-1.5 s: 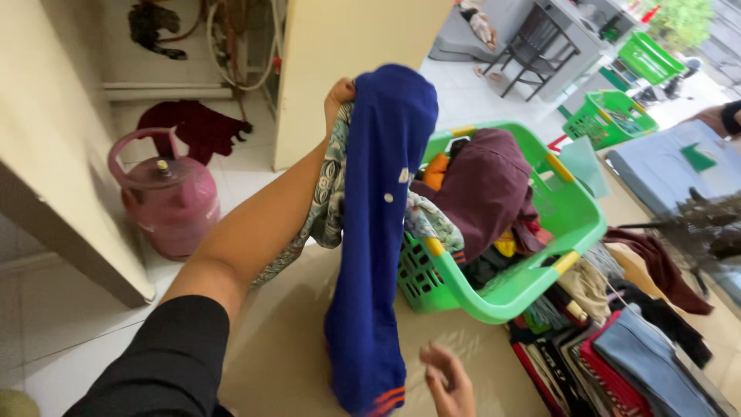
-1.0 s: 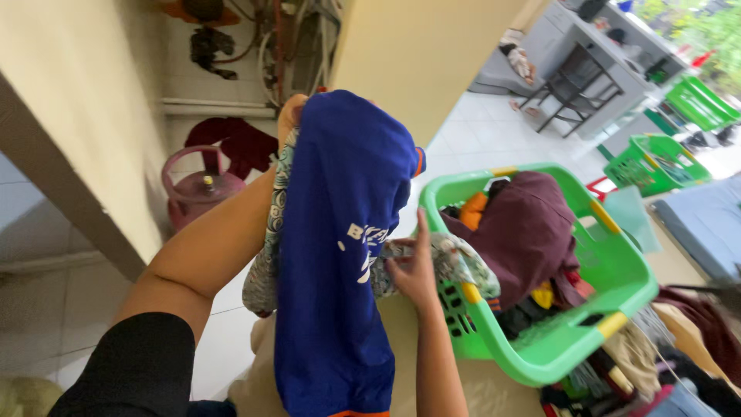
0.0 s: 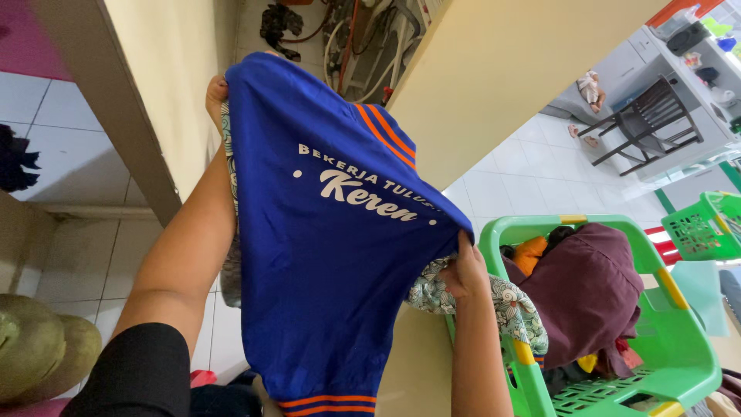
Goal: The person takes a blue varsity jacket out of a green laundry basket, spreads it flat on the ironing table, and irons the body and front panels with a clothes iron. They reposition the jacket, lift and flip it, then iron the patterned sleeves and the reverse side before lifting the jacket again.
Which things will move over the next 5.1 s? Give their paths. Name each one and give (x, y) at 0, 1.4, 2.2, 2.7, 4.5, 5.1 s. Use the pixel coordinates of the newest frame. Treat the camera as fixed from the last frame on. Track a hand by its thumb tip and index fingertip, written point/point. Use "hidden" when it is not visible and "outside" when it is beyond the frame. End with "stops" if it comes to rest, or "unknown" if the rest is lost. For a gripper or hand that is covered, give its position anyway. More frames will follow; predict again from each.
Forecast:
blue varsity jacket with patterned sleeves: (336, 237) (365, 345) (363, 360) (357, 359) (501, 379) (472, 407)
left hand: (222, 74)/(258, 57) outside (399, 315)/(431, 300) (383, 302)/(402, 294) unknown
right hand: (463, 228)/(449, 227) outside outside outside outside outside

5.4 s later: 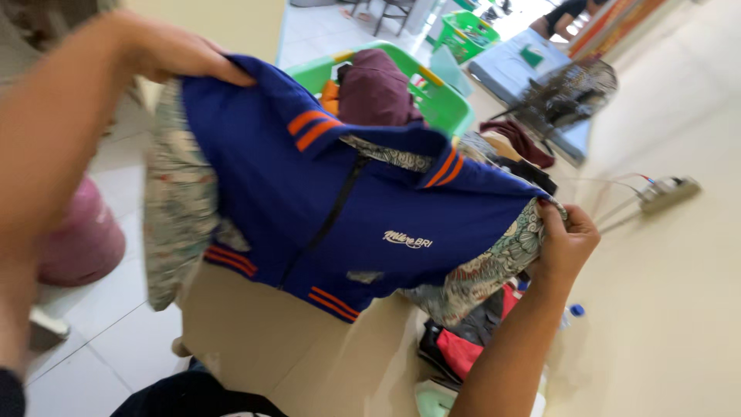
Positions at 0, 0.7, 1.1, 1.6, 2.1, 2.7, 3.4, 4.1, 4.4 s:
blue varsity jacket with patterned sleeves: (336, 208) (293, 297) (287, 316) (287, 310) (291, 316) (290, 305) (305, 297) (318, 277) (321, 273)
left hand: (246, 81)/(254, 89) (278, 162)/(292, 151) (259, 281)/(266, 255) (295, 226)/(300, 194) (287, 260)/(293, 239) (238, 238)/(241, 230) (246, 247)/(244, 230) (276, 206)/(274, 196) (277, 203)/(276, 193)
right hand: (548, 202)/(548, 204) (452, 246)/(471, 238) (352, 310)/(360, 299) (387, 282)/(416, 271) (352, 303)/(370, 286) (388, 339)/(393, 336) (370, 310)/(399, 306) (382, 270)/(403, 267) (383, 260)/(403, 256)

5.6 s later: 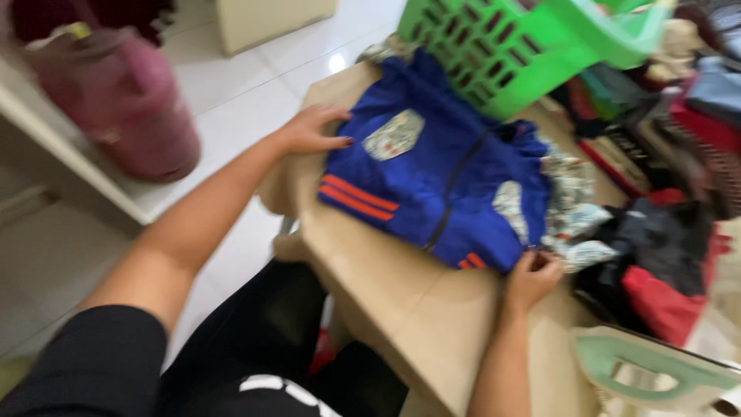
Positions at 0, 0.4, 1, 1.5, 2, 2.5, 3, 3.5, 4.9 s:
left hand: (360, 145)/(361, 113) (365, 153)/(347, 116) (360, 153)/(343, 111) (360, 149)/(347, 113) (360, 151)/(344, 112) (351, 154)/(339, 120) (343, 158)/(335, 126) (334, 157)/(325, 141) (338, 153)/(330, 143)
right hand: (534, 241)/(544, 247) (532, 239)/(539, 245) (525, 229)/(542, 232) (522, 235)/(546, 230) (528, 231)/(548, 236) (519, 228)/(549, 231) (539, 238)/(543, 244) (537, 242)/(525, 239) (518, 269)/(532, 260)

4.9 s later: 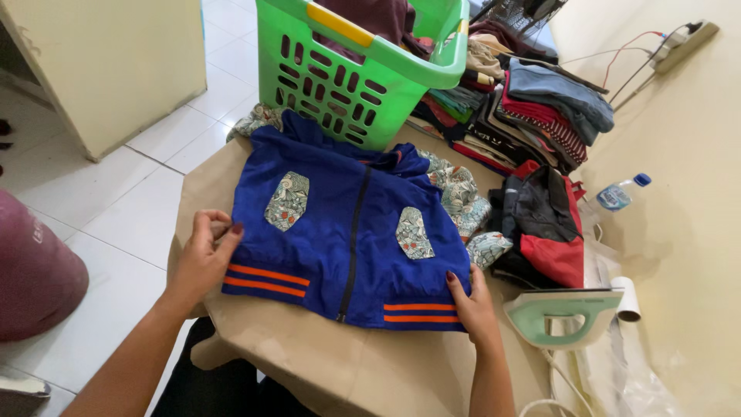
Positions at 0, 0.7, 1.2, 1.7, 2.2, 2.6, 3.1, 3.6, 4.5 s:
blue varsity jacket with patterned sleeves: (353, 226) (348, 251) (347, 248) (347, 248) (347, 248) (347, 248) (341, 246) (335, 245) (329, 233)
mint green and white clothes iron: (563, 316) (563, 316) (563, 316) (558, 315) (539, 301) (432, 325) (416, 308) (389, 272) (331, 241)
left hand: (241, 231)/(230, 223) (251, 279)/(243, 234) (275, 286)/(279, 250) (280, 284)/(284, 249) (283, 280)/(286, 247) (245, 203)/(231, 183) (237, 186)/(224, 188) (223, 184)/(211, 176) (229, 188)/(218, 174)
right hand: (450, 275)/(459, 262) (421, 311)/(445, 282) (458, 310)/(480, 292) (570, 334)/(590, 339) (549, 304)/(567, 299) (434, 305)/(452, 296) (410, 279)/(430, 277) (384, 246)/(403, 238) (322, 214)/(341, 209)

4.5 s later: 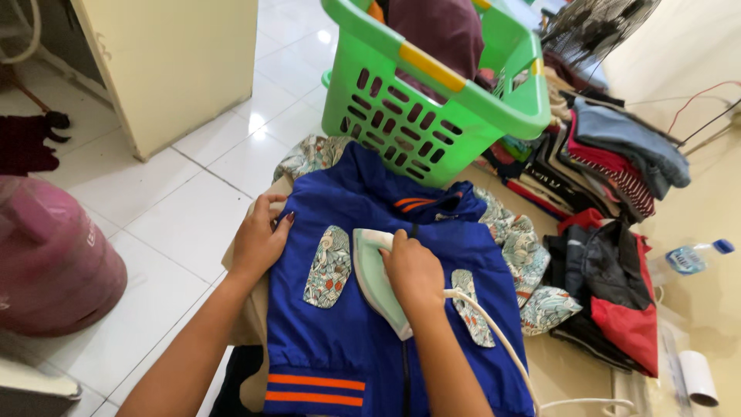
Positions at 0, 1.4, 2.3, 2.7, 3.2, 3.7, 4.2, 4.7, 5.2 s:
blue varsity jacket with patterned sleeves: (394, 278) (398, 285) (405, 291) (405, 306) (412, 303) (405, 298) (405, 290) stops
mint green and white clothes iron: (384, 278) (389, 316) (398, 294) (454, 371) outside (506, 350) (491, 308) (504, 336) (492, 307)
left hand: (291, 215)/(281, 200) (297, 213)/(290, 197) (294, 210)/(288, 193) (295, 210)/(290, 195) (314, 219)/(292, 191) (300, 220)/(285, 191) stops
right hand: (382, 251)/(401, 248) (383, 282)/(403, 275) (392, 263)/(410, 252) (450, 338)/(467, 327) (609, 395)/(636, 396) (511, 322)/(530, 323) (496, 281)/(514, 280) (505, 305)/(518, 290) (495, 280)/(512, 278)

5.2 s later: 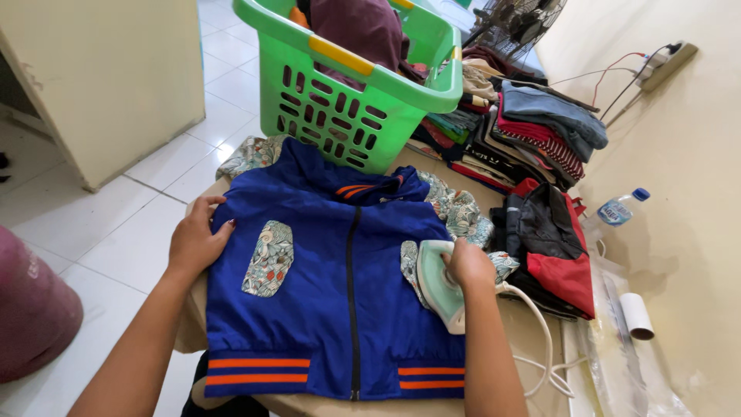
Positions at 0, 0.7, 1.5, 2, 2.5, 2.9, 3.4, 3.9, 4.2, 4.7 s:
blue varsity jacket with patterned sleeves: (344, 272) (340, 273) (341, 271) (342, 279) (343, 276) (344, 275) (342, 264) (333, 258) stops
mint green and white clothes iron: (442, 283) (458, 328) (466, 329) (405, 322) (418, 354) (412, 341) (404, 348) (303, 348) (281, 332) (289, 351)
left hand: (235, 219)/(221, 194) (231, 221)/(219, 198) (245, 228)/(225, 199) (241, 231)/(222, 205) (241, 231)/(223, 206) (236, 218)/(224, 202) (234, 218)/(238, 207) (237, 224)/(247, 216) stops
right hand: (443, 257)/(459, 253) (458, 298)/(474, 293) (461, 308)/(484, 301) (405, 295)/(424, 289) (411, 331)/(425, 311) (409, 315)/(424, 296) (396, 335)/(412, 315) (295, 331)/(311, 307) (273, 315)/(293, 295) (284, 334)/(295, 308)

